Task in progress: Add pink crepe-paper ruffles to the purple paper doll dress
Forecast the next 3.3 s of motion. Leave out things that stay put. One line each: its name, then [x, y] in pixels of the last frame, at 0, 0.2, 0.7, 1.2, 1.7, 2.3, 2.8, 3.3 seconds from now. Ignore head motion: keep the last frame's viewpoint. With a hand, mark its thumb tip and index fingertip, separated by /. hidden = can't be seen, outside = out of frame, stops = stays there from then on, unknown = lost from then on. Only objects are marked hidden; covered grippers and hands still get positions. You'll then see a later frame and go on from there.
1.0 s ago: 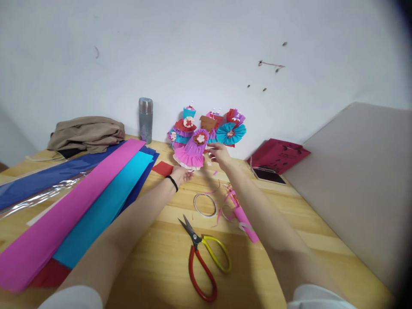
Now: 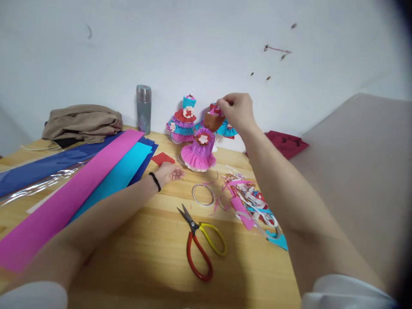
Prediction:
purple paper doll dress with brown bodice: [204, 142] [204, 144] [206, 145] [206, 145] [206, 146] [207, 149] [209, 144] [217, 145]
left hand: [184, 160]/[185, 162] [175, 153]/[175, 158] [209, 108]/[216, 107] [216, 120]/[219, 119] [218, 121]/[217, 118] [218, 122]/[219, 124] [210, 109]/[212, 110] [185, 162]/[187, 166]
right hand: [219, 101]/[219, 109] [217, 105]/[218, 113] [222, 110]/[219, 111] [224, 107]/[225, 117] [223, 107]/[223, 117] [225, 126]/[223, 118] [227, 117]/[227, 117] [238, 117]/[239, 116]

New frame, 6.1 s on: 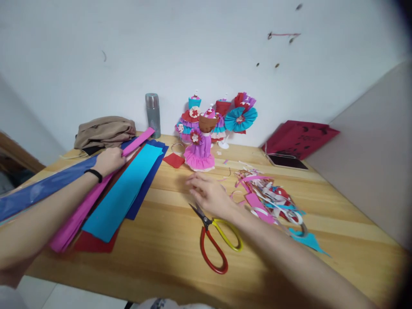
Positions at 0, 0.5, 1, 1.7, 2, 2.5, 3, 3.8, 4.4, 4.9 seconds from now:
long pink crepe-paper sheet: [103, 182] [138, 126] [203, 260] [188, 259] [174, 262] [159, 240] [147, 227] [168, 242] [164, 208] [165, 204]
left hand: [126, 156]/[121, 161] [107, 150]/[109, 147] [173, 240]/[166, 233] [174, 228]/[171, 223] [162, 222]/[161, 222] [164, 199]/[159, 200] [162, 196]/[162, 195] [156, 196]/[156, 191] [166, 181]/[164, 182] [160, 185]/[159, 190]
right hand: [192, 189]/[184, 189] [189, 211]/[181, 195] [203, 241]/[185, 219] [204, 206]/[201, 204] [214, 198]/[211, 197] [210, 216]/[208, 208] [202, 251]/[212, 257] [213, 229]/[213, 214] [221, 195]/[220, 197] [221, 212]/[216, 210]

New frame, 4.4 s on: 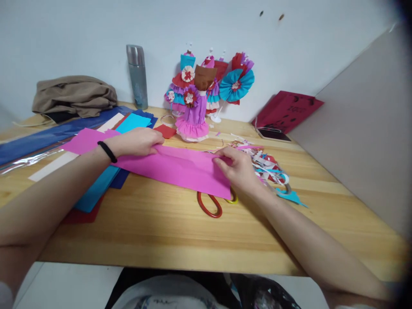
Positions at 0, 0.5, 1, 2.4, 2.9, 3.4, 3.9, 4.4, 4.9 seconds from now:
long pink crepe-paper sheet: [154, 163] [155, 158] [151, 150] [148, 148] [150, 151] [147, 152] [133, 155] [114, 149] [110, 154]
thin white tape roll: [208, 159] [208, 159] [208, 159] [208, 159] [208, 159] [208, 159] [208, 159] [207, 160] [219, 143]
left hand: [155, 149]/[153, 150] [149, 153]/[147, 159] [139, 151]/[141, 156] [124, 143]/[124, 148] [120, 156]/[119, 159] [150, 152]/[151, 153] [155, 161]/[154, 163] [148, 148]/[152, 152] [197, 129]/[201, 132]
right hand: [215, 159]/[214, 161] [217, 173]/[210, 172] [214, 176]/[212, 179] [212, 172]/[213, 178] [218, 176]/[212, 172] [230, 160]/[224, 160] [229, 161]/[220, 160] [217, 168]/[211, 167] [233, 145]/[232, 149]

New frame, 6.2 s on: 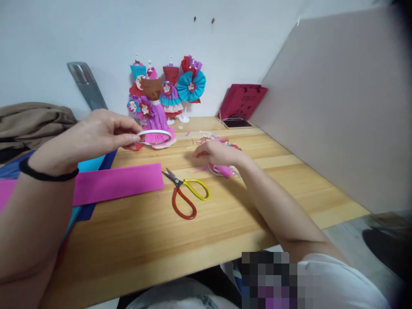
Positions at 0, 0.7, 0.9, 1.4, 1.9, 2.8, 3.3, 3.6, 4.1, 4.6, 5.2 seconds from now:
thin white tape roll: [154, 137] [177, 155] [178, 156] [179, 161] [182, 155] [181, 148] [172, 149] [184, 145] [191, 144] [184, 147] [184, 144]
left hand: [142, 137]/[143, 141] [170, 157]/[169, 162] [170, 158]/[173, 160] [168, 160]/[174, 160] [172, 156]/[174, 153] [169, 144]/[168, 147] [171, 147]/[172, 152] [179, 158]/[187, 156] [179, 168]/[195, 153] [176, 143]/[177, 154] [181, 155]/[177, 154]
right hand: [203, 160]/[196, 166] [196, 149]/[191, 148] [191, 155]/[185, 156] [188, 165]/[189, 166] [190, 157]/[194, 158] [191, 149]/[196, 155] [173, 160]/[177, 164] [173, 164]/[176, 163] [177, 159]/[180, 162] [174, 161]/[179, 165] [174, 160]/[183, 166]

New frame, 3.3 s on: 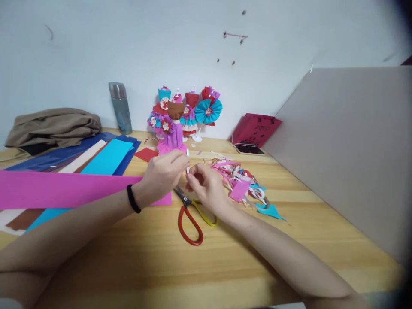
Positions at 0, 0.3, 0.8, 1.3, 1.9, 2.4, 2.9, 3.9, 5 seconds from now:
thin white tape roll: [188, 165] [201, 163] [208, 163] [200, 165] [201, 162] [198, 166] [192, 164] [184, 151] [190, 139]
scissors with red and yellow handles: [190, 209] [190, 209] [190, 209] [190, 209] [190, 209] [190, 209] [190, 209] [190, 209] [206, 191]
left hand: [188, 163]/[188, 168] [195, 175]/[202, 174] [194, 185]/[213, 173] [194, 160]/[192, 170] [196, 172]/[192, 170] [191, 169]/[187, 173] [186, 168]/[183, 174] [170, 153]/[168, 155] [187, 144]/[179, 146]
right hand: [187, 175]/[191, 181] [187, 180]/[189, 179] [192, 175]/[194, 179] [188, 177]/[193, 182] [189, 176]/[197, 183] [205, 168]/[203, 168] [201, 174]/[201, 174] [212, 160]/[212, 159] [203, 204]/[196, 183]

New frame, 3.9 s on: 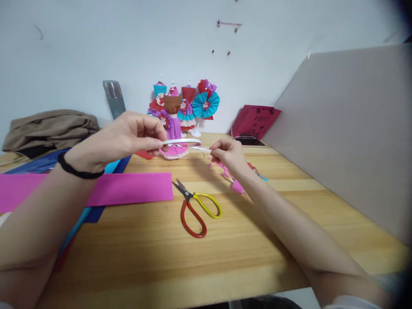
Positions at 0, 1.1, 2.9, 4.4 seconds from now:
thin white tape roll: [182, 142] [187, 130] [198, 142] [189, 156]
scissors with red and yellow handles: [192, 202] [206, 183] [211, 191] [200, 222]
left hand: [167, 145]/[165, 147] [184, 135]/[176, 139] [191, 143]/[183, 146] [184, 161]/[180, 164]
right hand: [211, 153]/[211, 152] [204, 196]/[196, 176] [197, 188]/[198, 194] [197, 150]/[190, 155]

